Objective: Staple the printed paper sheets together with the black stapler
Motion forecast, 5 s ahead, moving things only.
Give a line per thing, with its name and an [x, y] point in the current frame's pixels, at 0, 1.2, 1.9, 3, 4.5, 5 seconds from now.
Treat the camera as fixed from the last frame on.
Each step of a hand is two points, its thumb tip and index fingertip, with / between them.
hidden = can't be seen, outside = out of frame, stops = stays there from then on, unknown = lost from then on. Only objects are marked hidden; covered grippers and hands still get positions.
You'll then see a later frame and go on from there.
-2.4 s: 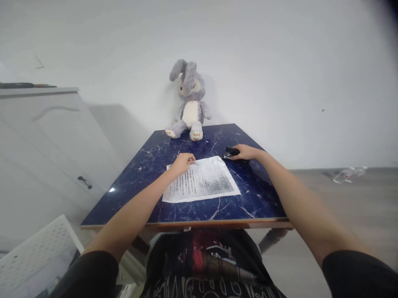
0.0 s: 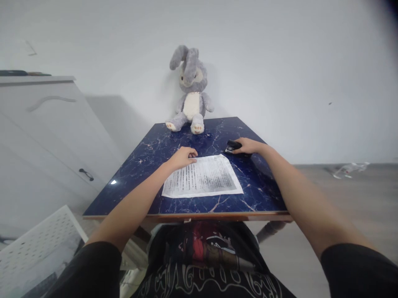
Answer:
black stapler: [234, 147] [233, 147] [232, 155] [226, 159] [225, 159] [238, 153]
right hand: [232, 153]/[232, 150] [232, 154]/[231, 150] [229, 163]/[234, 157] [215, 154]/[219, 157] [223, 168]/[222, 162] [242, 157]/[235, 152]

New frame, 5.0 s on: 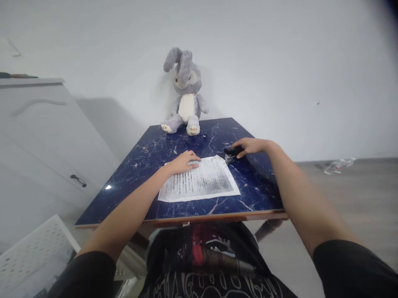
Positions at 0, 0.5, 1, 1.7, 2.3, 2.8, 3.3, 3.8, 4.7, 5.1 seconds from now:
black stapler: [234, 153] [209, 159] [206, 161] [208, 161] [208, 162] [208, 161] [208, 162] [208, 161] [204, 151] [202, 150]
left hand: [198, 165]/[202, 161] [193, 160]/[199, 158] [194, 150]/[198, 153] [194, 146]/[198, 155] [193, 146]/[198, 155] [194, 146]/[198, 155] [194, 147]/[198, 156] [194, 147]/[198, 156] [184, 144]/[192, 151] [184, 144]/[189, 149]
right hand: [238, 157]/[231, 152] [213, 162]/[214, 158] [214, 163]/[207, 157] [221, 158]/[211, 155] [221, 157]/[212, 152] [221, 157]/[212, 151] [222, 157]/[212, 151] [218, 157]/[210, 154] [213, 146]/[203, 149] [213, 146]/[203, 146]

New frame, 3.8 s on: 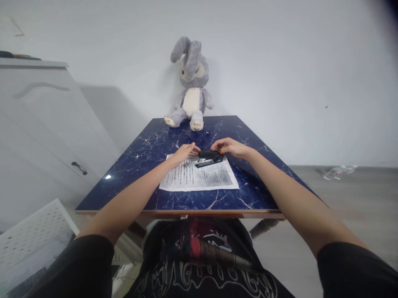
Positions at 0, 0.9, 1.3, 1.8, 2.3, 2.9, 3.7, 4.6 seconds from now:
black stapler: [210, 157] [207, 147] [205, 145] [208, 152] [207, 157] stops
left hand: [197, 142]/[200, 151] [187, 138]/[195, 146] [186, 138]/[191, 144] [187, 133]/[186, 131] [200, 144]/[197, 136] [204, 150]/[201, 144] [176, 147]/[178, 144] [195, 144]/[196, 144]
right hand: [220, 153]/[213, 150] [217, 142]/[206, 145] [216, 142]/[206, 141] [208, 156]/[207, 151] [206, 150]/[203, 138] [205, 151]/[201, 149] [225, 145]/[224, 144] [205, 159]/[204, 155]

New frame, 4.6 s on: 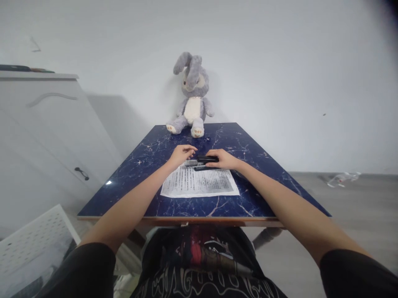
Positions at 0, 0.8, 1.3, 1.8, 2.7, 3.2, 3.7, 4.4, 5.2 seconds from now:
printed paper sheets: [200, 177] [200, 177] [200, 177] [200, 177] [200, 177] [200, 177] [200, 177] [200, 177] [208, 184]
left hand: [196, 151]/[197, 151] [200, 163]/[200, 159] [200, 164]/[200, 161] [200, 163]/[200, 162] [199, 163]/[199, 161] [199, 164]/[199, 163] [187, 166]/[192, 163] [196, 164]/[196, 158] [200, 169]/[203, 166]
right hand: [206, 165]/[205, 162] [210, 162]/[211, 160] [210, 162]/[211, 160] [210, 163]/[211, 160] [210, 163]/[211, 160] [210, 163]/[211, 160] [210, 163]/[210, 160] [207, 166]/[208, 162] [214, 170]/[214, 166]

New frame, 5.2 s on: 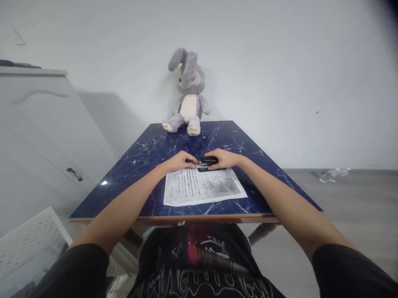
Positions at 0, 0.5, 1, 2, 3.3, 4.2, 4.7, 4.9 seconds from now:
black stapler: [208, 163] [206, 164] [226, 159] [258, 151] [218, 155] [209, 164] stops
printed paper sheets: [204, 183] [200, 184] [221, 174] [250, 161] [208, 168] [201, 175] stops
left hand: [196, 168]/[199, 165] [198, 167]/[199, 166] [195, 161]/[196, 162] [195, 162]/[196, 163] [171, 153]/[176, 150] [191, 162]/[195, 161] stops

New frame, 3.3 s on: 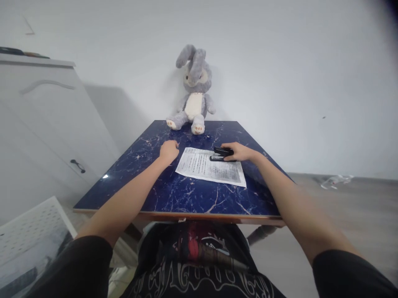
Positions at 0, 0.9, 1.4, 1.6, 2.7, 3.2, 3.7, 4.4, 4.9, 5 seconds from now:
black stapler: [222, 154] [212, 163] [213, 163] [213, 163] [214, 163] [213, 164] [211, 154] [208, 152] [214, 153] [213, 155]
printed paper sheets: [211, 166] [205, 173] stops
left hand: [175, 150]/[179, 147] [194, 160]/[198, 159] [194, 159]/[198, 158] [194, 159]/[197, 159] [198, 147]/[202, 153] [197, 146]/[200, 155] [188, 138]/[195, 146] [194, 150]/[196, 150] [192, 142]/[191, 142] [193, 142]/[192, 145]
right hand: [225, 159]/[221, 154] [214, 170]/[211, 163] [215, 170]/[208, 165] [215, 170]/[209, 165] [226, 163]/[215, 159] [224, 165]/[212, 160] [213, 159]/[205, 155] [215, 151]/[201, 149] [214, 157]/[213, 154] [214, 159]/[212, 155]

